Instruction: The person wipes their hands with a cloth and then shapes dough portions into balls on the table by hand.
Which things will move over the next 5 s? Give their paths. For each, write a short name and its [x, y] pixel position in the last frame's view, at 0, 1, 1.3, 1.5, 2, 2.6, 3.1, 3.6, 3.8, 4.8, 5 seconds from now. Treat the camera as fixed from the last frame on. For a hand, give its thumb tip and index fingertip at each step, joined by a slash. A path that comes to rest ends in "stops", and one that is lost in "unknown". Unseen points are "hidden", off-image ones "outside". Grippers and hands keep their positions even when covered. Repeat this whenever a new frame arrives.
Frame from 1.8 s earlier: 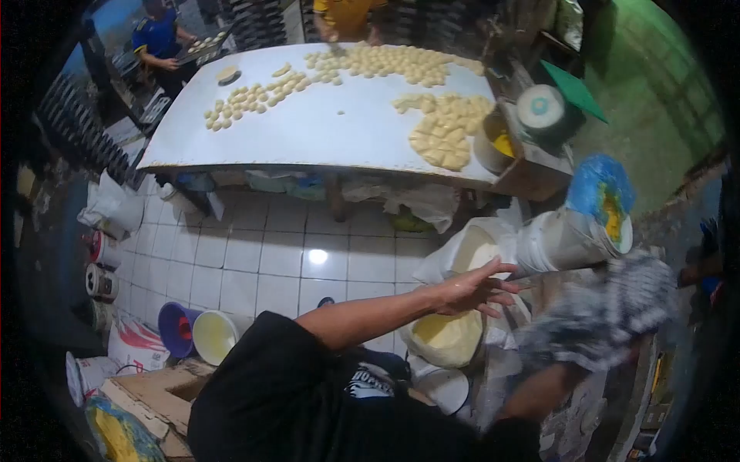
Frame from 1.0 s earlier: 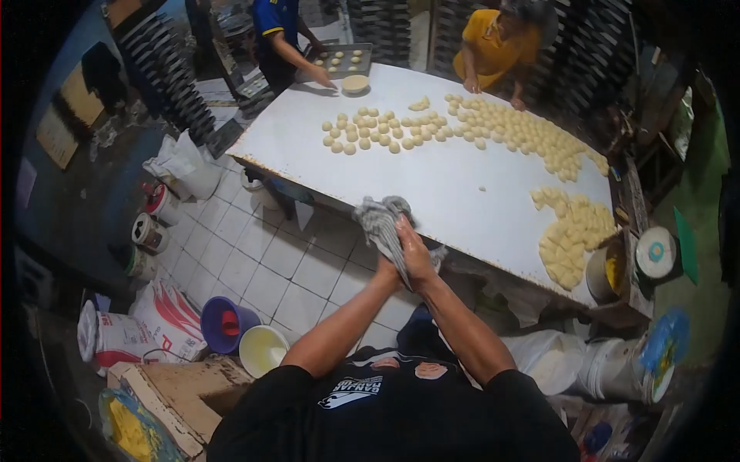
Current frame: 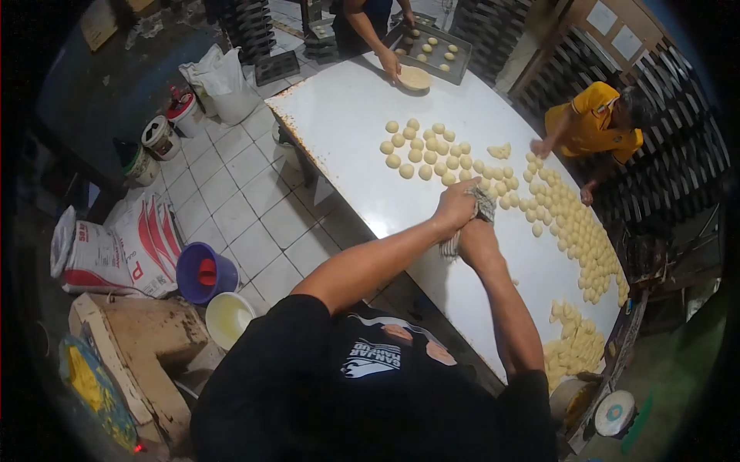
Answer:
grey checked cloth: [476, 210] [517, 246] [536, 214] [503, 274] [503, 263] [527, 253] [531, 281] [533, 264] [542, 312] outside outside
left hand: [479, 204]/[484, 186] [529, 237]/[535, 220] [549, 196]/[544, 173] [533, 279]/[541, 242] [512, 263]/[515, 255] [520, 252]/[526, 247] [526, 275]/[532, 283] [540, 290]/[535, 291] [514, 365]/[523, 356] outside outside
right hand: [458, 231]/[457, 219] [600, 208]/[588, 181] [551, 250]/[535, 219] [511, 269]/[511, 258] [500, 275]/[508, 262] [542, 271]/[527, 248] [541, 315]/[542, 293] [503, 322]/[506, 309] [500, 360]/[506, 357] outside outside

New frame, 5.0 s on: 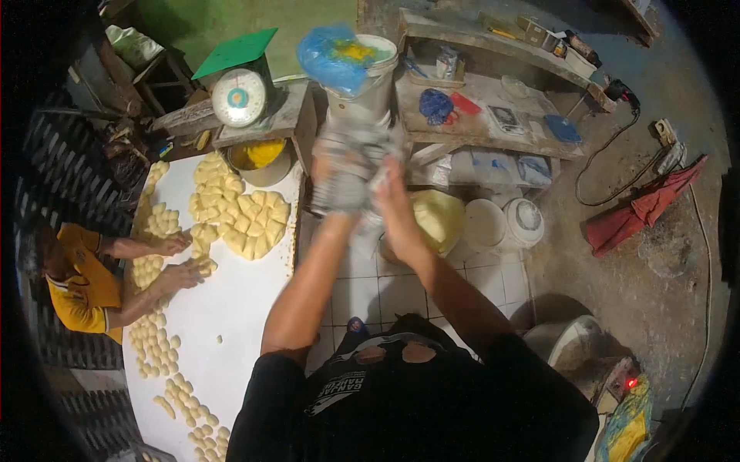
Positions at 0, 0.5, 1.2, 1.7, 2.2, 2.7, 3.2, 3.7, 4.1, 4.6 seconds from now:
grey checked cloth: [353, 171] [455, 98] hidden hidden hidden hidden hidden hidden hidden hidden
left hand: [361, 166]/[367, 149] [449, 123]/[454, 130] [347, 241]/[313, 227] [289, 347]/[279, 344] [262, 296]/[265, 294] [253, 401]/[243, 398] [267, 401]/[260, 400] [256, 396]/[255, 399] [252, 394]/[249, 396] [235, 394]/[234, 398]
right hand: [377, 186]/[382, 161] [444, 98]/[450, 76] [344, 271]/[340, 275] [296, 297]/[300, 295] [266, 271]/[267, 263] [244, 266]/[241, 255] [258, 384]/[252, 378] [239, 378]/[236, 369] [246, 382]/[238, 375] [235, 382]/[230, 377]

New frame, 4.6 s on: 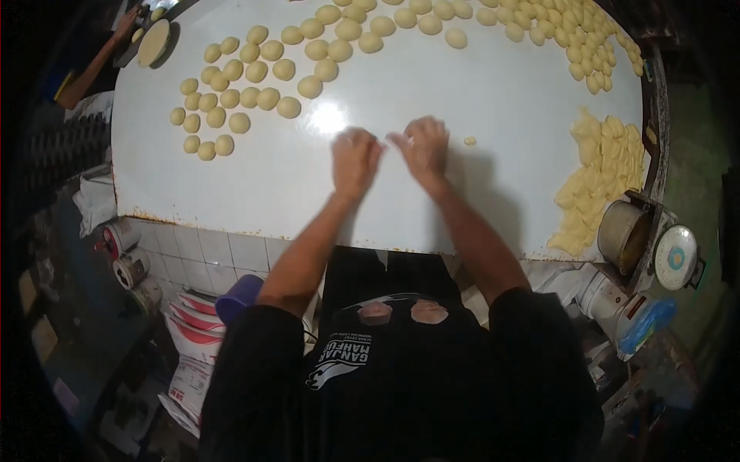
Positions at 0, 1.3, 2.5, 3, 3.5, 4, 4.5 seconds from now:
yellow dough portion: hidden hidden hidden [572, 244] [499, 215] hidden hidden
left hand: [380, 159]/[371, 153] [341, 198]/[297, 170] [363, 132]/[373, 108] [493, 212]/[486, 204] [396, 181]/[387, 151] [403, 201]/[396, 199] [414, 155]/[406, 155]
right hand: [397, 154]/[408, 149] [398, 192]/[402, 161] [520, 222]/[528, 215] [522, 223]/[527, 219] [494, 218]/[508, 215] [475, 201]/[489, 202] [491, 160]/[506, 160]

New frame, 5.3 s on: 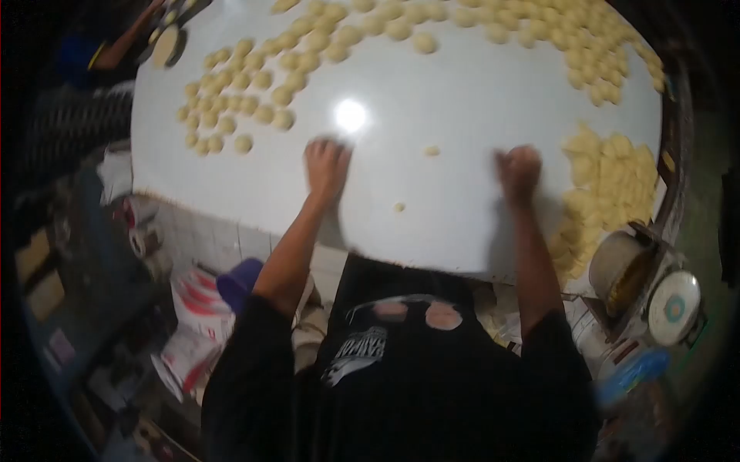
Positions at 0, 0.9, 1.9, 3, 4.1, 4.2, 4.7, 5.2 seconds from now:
yellow dough portion: hidden hidden hidden hidden [411, 164] [356, 181] hidden hidden
yellow dough portion: hidden hidden hidden hidden [550, 184] [543, 203] hidden hidden
left hand: [351, 157]/[346, 153] [314, 193]/[297, 162] [310, 182]/[289, 155] [301, 181]/[287, 157] [407, 171]/[402, 159] [349, 191]/[341, 177] [364, 214]/[358, 195] [361, 176]/[351, 174]
right hand: [488, 162]/[502, 166] [350, 162]/[357, 155] [342, 142]/[347, 135] [292, 116]/[297, 99] [554, 195]/[562, 196] [538, 213]/[547, 218] [462, 227]/[483, 227] [471, 223]/[489, 227]

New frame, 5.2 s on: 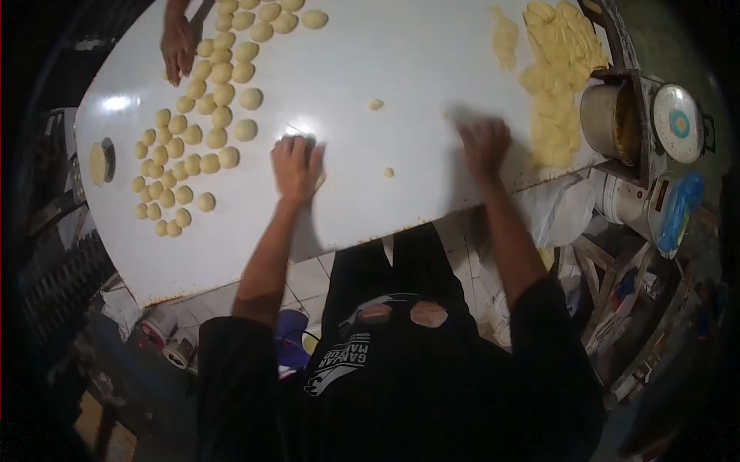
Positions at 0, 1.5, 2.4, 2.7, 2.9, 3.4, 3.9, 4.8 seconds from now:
yellow dough portion: hidden hidden hidden hidden hidden hidden [320, 152] [264, 111]
yellow dough portion: hidden hidden [299, 45] [274, 73] stops
left hand: [323, 164]/[313, 167] [327, 144]/[322, 145] [313, 164]/[307, 148] [295, 193]/[273, 170] [290, 199]/[267, 179] [293, 200]/[266, 185] [294, 195]/[264, 180] [285, 172]/[276, 155]
right hand: [450, 150]/[469, 144] [469, 104]/[481, 101] [277, 68]/[288, 40] [315, 146]/[312, 128] [285, 137]/[289, 128] [303, 131]/[305, 119] [307, 131]/[302, 120] [315, 102]/[323, 85]

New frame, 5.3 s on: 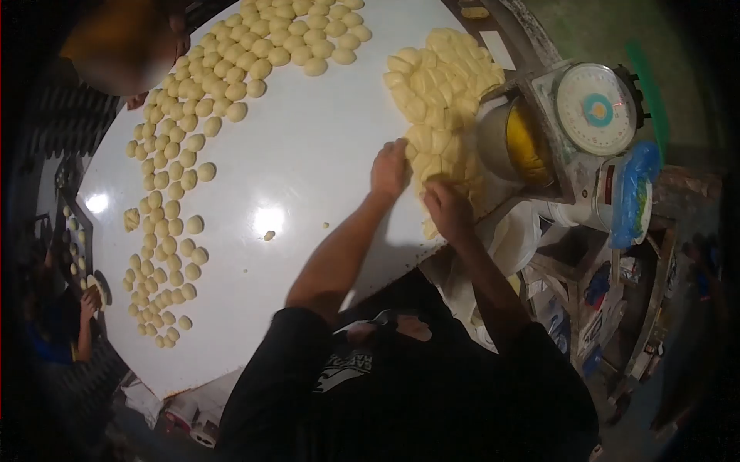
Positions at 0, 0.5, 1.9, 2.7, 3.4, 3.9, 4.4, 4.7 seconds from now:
yellow dough portion: [410, 150] [241, 323] hidden hidden hidden hidden hidden hidden
yellow dough portion: [429, 188] [276, 191] hidden hidden [217, 247] [206, 211] stops
left hand: [407, 161]/[400, 142] [247, 331]/[236, 327] [242, 318]/[238, 318] [224, 309]/[220, 308] [221, 307]/[214, 298] [231, 319]/[214, 304] stops
right hand: [422, 196]/[423, 188] [296, 200]/[284, 191] [239, 306]/[247, 300] [248, 285]/[249, 280] [206, 257]/[212, 242] [244, 279]/[246, 273] [240, 283]/[242, 275] [236, 276]/[238, 266]

